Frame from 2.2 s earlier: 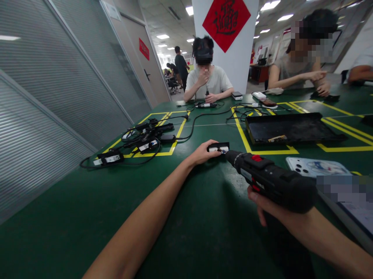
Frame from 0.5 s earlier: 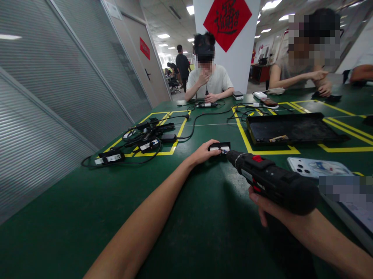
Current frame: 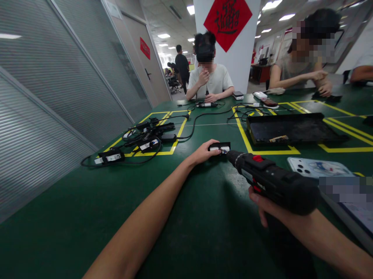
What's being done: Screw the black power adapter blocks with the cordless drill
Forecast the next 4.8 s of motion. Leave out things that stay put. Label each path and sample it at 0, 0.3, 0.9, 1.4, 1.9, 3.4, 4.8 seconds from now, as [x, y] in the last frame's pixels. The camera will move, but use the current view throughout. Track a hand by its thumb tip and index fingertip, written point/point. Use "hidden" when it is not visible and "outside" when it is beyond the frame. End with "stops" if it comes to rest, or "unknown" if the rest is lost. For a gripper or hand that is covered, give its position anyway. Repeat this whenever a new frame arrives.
right hand: [252, 193]/[250, 194] [254, 194]/[251, 196] [250, 194]/[249, 194] [251, 194]/[253, 199] [254, 193]/[264, 218] [254, 195]/[250, 198] [254, 194]/[259, 212]

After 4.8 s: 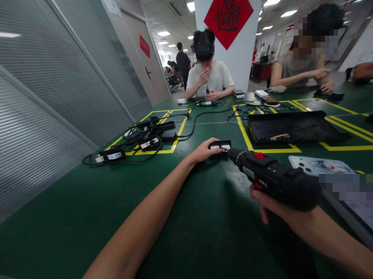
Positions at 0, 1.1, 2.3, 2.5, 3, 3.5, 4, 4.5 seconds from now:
right hand: [255, 192]/[259, 209] [252, 191]/[252, 193] [254, 191]/[259, 213] [253, 192]/[259, 211] [255, 191]/[264, 217] [254, 191]/[261, 212] [255, 191]/[254, 201] [255, 192]/[265, 218]

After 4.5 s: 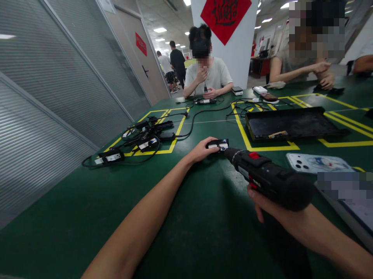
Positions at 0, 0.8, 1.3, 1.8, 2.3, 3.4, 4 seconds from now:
right hand: [251, 191]/[260, 217] [250, 191]/[249, 197] [252, 193]/[248, 197] [250, 192]/[250, 200] [251, 191]/[259, 212] [253, 194]/[251, 199] [254, 192]/[255, 207]

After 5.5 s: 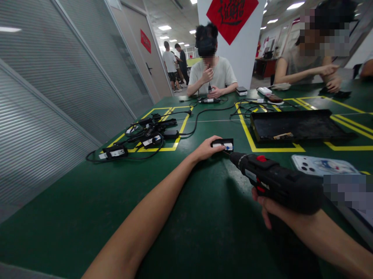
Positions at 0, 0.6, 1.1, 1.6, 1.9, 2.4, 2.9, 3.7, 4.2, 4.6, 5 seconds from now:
black and red cordless drill: hidden [277, 184] [275, 184] [272, 186] [270, 185] [266, 188] [269, 186] [273, 183] stops

